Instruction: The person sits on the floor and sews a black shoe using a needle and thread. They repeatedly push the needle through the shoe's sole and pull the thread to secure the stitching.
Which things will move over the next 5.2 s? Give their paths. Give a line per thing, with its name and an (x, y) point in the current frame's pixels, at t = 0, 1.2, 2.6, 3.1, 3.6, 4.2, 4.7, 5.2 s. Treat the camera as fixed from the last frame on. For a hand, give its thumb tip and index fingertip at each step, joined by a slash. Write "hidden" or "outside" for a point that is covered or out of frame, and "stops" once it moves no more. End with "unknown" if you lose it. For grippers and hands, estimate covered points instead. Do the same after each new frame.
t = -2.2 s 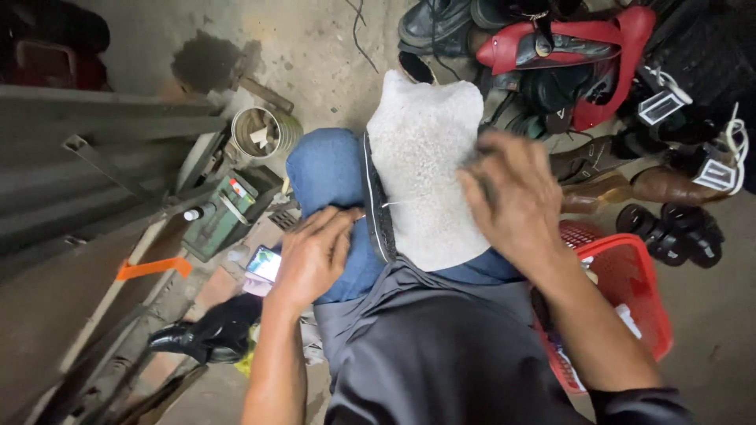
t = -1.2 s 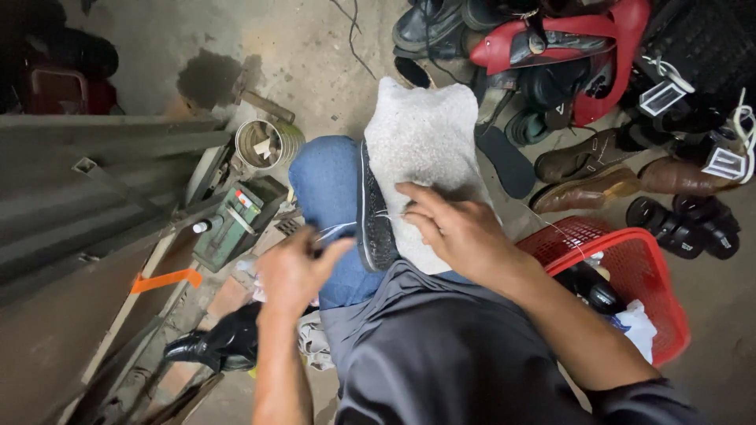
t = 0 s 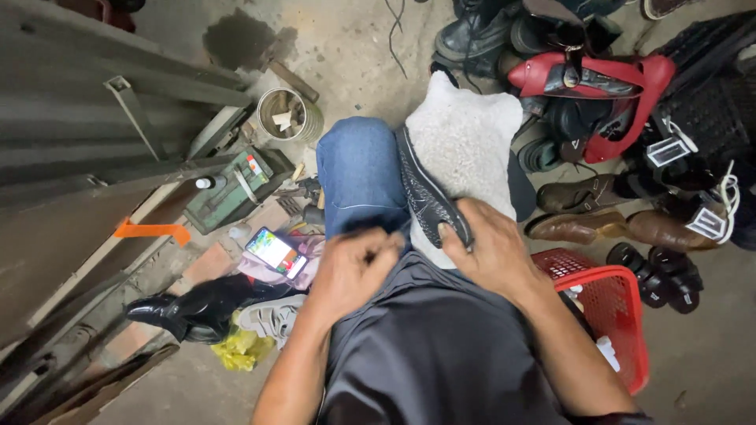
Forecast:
black shoe sole with white stitching: (428, 192) (407, 195) (461, 179) (455, 182) (455, 186) (452, 188) (437, 192) (417, 191)
stitching awl needle: (378, 248) (361, 231) (429, 205) (479, 207) (480, 206) (472, 208) (432, 211) (411, 205)
white thread: hidden (389, 209) (443, 195) (415, 202) (416, 201) (414, 204) (474, 220) (538, 237)
left hand: (394, 243)/(384, 268) (385, 227)/(381, 198) (416, 221)/(426, 207) (451, 241)/(473, 221) (449, 238)/(472, 221) (441, 238)/(469, 222) (406, 231)/(432, 220) (388, 215)/(411, 208)
right hand: (439, 226)/(455, 224) (428, 224)/(428, 209) (505, 213)/(510, 224) (503, 224)/(505, 225) (501, 225)/(503, 217) (497, 226)/(502, 229) (459, 223)/(467, 222) (420, 247)/(435, 220)

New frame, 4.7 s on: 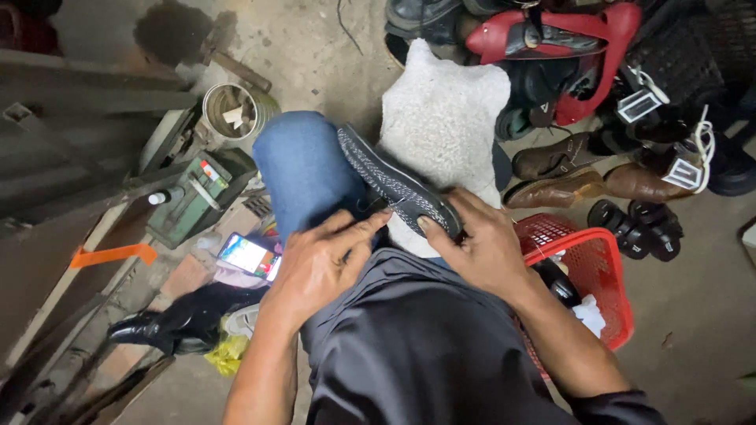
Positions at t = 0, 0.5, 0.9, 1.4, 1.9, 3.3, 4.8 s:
black shoe sole with white stitching: (397, 185) (375, 186) (370, 198) (370, 198) (370, 198) (362, 199) (397, 185)
stitching awl needle: (391, 209) (369, 204) (358, 210) (358, 215) (353, 215) (346, 219) (386, 212)
white thread: (436, 214) (505, 224) (384, 202) (384, 203) (498, 232) (367, 209) (394, 208)
left hand: (366, 235)/(392, 219) (346, 218)/(370, 207) (348, 220)/(352, 230) (362, 225)/(364, 211) (362, 227)/(361, 210) (354, 229)/(348, 206) (377, 220)/(386, 212)
right hand: (422, 218)/(431, 215) (383, 249)/(397, 217) (399, 206)/(401, 205) (390, 202)/(378, 194) (447, 243)/(443, 244) (361, 267)/(374, 196) (427, 215)/(435, 219)

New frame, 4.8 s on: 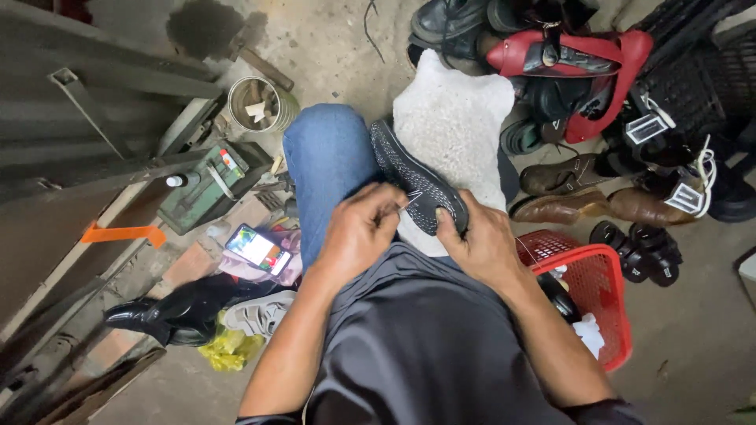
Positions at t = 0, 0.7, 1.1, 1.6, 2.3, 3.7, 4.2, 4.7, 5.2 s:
black shoe sole with white stitching: (416, 179) (393, 189) (393, 189) (409, 183) (417, 180) (442, 163) (405, 167) (386, 177) (386, 177)
stitching awl needle: (405, 203) (281, 227) (356, 227) (404, 219) (415, 223) (452, 195) (407, 194) (378, 197) (380, 200)
white thread: (415, 198) (346, 210) (369, 208) (348, 208) (358, 210) (375, 188) (508, 213) (402, 187) (412, 192)
left hand: (396, 210)/(406, 203) (286, 232)/(290, 227) (373, 228)/(369, 202) (405, 230)/(408, 204) (419, 219)/(428, 205) (426, 223)/(451, 207) (389, 205)/(410, 199) (379, 201)/(380, 205) (378, 198)/(377, 212)
right hand: (444, 209)/(451, 214) (428, 245)/(443, 227) (439, 210)/(440, 183) (495, 210)/(490, 237) (455, 229)/(473, 231) (476, 205)/(481, 207) (409, 211)/(431, 213) (435, 185)/(434, 169) (421, 195)/(408, 185)

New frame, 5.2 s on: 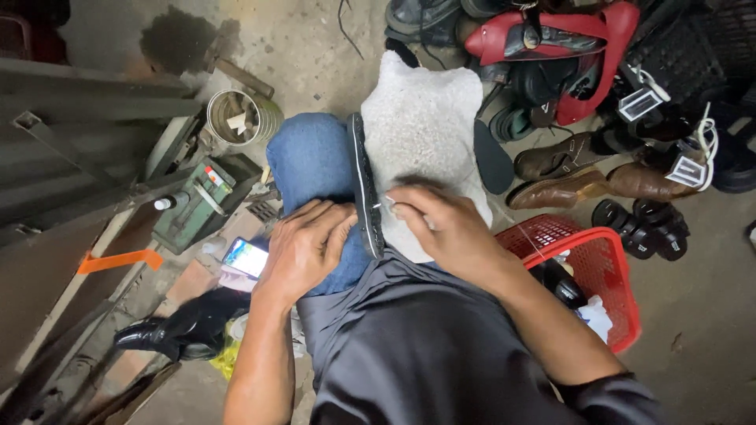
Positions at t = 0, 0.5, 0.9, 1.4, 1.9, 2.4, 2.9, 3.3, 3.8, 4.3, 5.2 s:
black shoe sole with white stitching: (365, 189) (365, 189) (365, 189) (360, 186) (386, 178) (388, 178) (364, 185) (364, 185) (375, 181) (385, 176) (410, 172)
stitching awl needle: (358, 214) (343, 218) (308, 236) (344, 222) (373, 214) (382, 208) (268, 273) (311, 239) (366, 229) (382, 224) (421, 199)
white thread: (390, 202) (377, 207) (335, 219) (354, 204) (378, 202) (388, 193) (332, 230) (340, 208) (307, 225) (314, 225) (350, 191)
left hand: (354, 213)/(356, 226) (352, 225)/(343, 217) (337, 242)/(310, 246) (358, 217)/(361, 215) (371, 214)/(366, 219) (384, 202)/(388, 193) (278, 276)/(286, 274) (330, 230)/(326, 202) (371, 223)/(377, 212) (384, 213)/(392, 201) (401, 230)/(420, 211)
right hand: (399, 205)/(385, 195) (399, 217)/(379, 178) (400, 241)/(389, 242) (364, 246)/(370, 189) (413, 213)/(419, 217) (423, 214)/(431, 223) (418, 216)/(429, 214) (402, 206)/(393, 186) (440, 222)/(443, 253) (420, 234)/(446, 233) (457, 206)/(462, 210)

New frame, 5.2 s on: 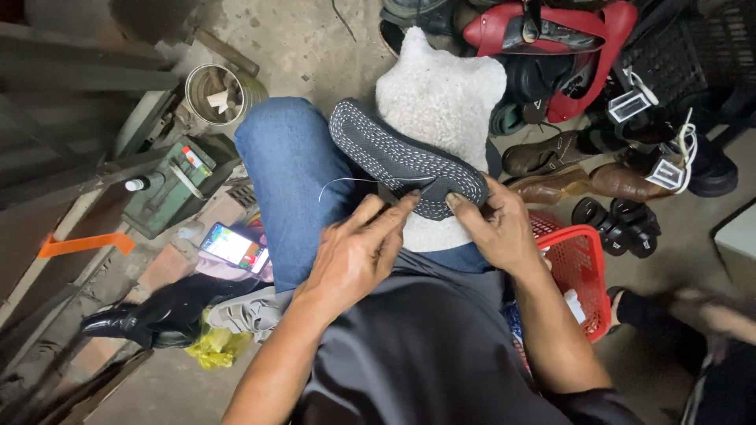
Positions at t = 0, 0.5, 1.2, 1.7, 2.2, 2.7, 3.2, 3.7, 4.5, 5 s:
black shoe sole with white stitching: (405, 163) (407, 163) (365, 173) (357, 181) (357, 181) (357, 181) (357, 181) (373, 173) (390, 178) (401, 189)
stitching awl needle: (419, 192) (422, 195) (364, 201) (350, 205) (354, 207) (265, 231) (330, 221) (360, 215) (378, 208) (394, 208)
white thread: (345, 181) (347, 182) hidden hidden (376, 191) (310, 208) (342, 223) (367, 205) (390, 200) (404, 204)
left hand: (398, 224)/(418, 205) (396, 228)/(419, 210) (337, 217)/(364, 206) (340, 219)/(345, 215) (354, 214)/(347, 212) (301, 223)/(253, 248) (347, 217)/(350, 219) (362, 219)/(357, 235) (358, 220)/(370, 213) (379, 220)/(396, 209)
right hand: (452, 201)/(458, 205) (452, 203)/(455, 206) (384, 224)/(394, 214) (397, 229)/(387, 221) (387, 204)/(376, 180) (392, 205)/(382, 185) (395, 245)/(386, 248) (379, 212)/(390, 168) (408, 211)/(406, 180) (432, 205)/(430, 214)

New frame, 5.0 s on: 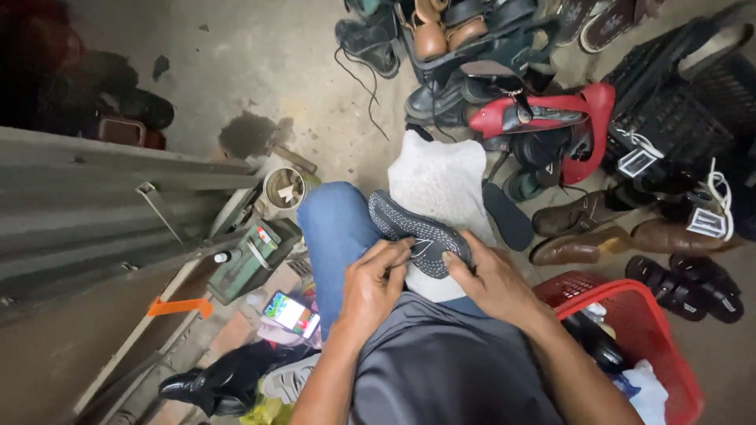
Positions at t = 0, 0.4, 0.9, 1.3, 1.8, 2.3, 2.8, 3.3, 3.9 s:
black shoe sole with white stitching: (419, 233) (420, 231) (422, 229) (424, 230) (416, 233) (390, 242) (390, 242) (405, 234) (418, 228)
stitching awl needle: (416, 249) (423, 256) (419, 244) (422, 244) (371, 275) (316, 279) (377, 281) (403, 270) (433, 250)
white thread: (424, 246) (433, 253) (426, 241) (426, 243) (401, 257) (359, 263) (427, 250) hidden hidden
left hand: (405, 260)/(417, 250) (416, 250)/(423, 249) (405, 251)/(417, 247) (419, 251)/(427, 245) (376, 278)/(378, 282) (327, 281)/(327, 267) (386, 284)/(392, 269) (411, 268)/(415, 256) (430, 255)/(435, 244)
right hand: (445, 243)/(448, 254) (447, 244)/(452, 254) (450, 242)/(453, 248) (447, 243)/(451, 249) (428, 264)/(436, 236) (478, 230)/(490, 210) (441, 254)/(464, 272) (437, 284)/(457, 274) (463, 263)/(495, 282)

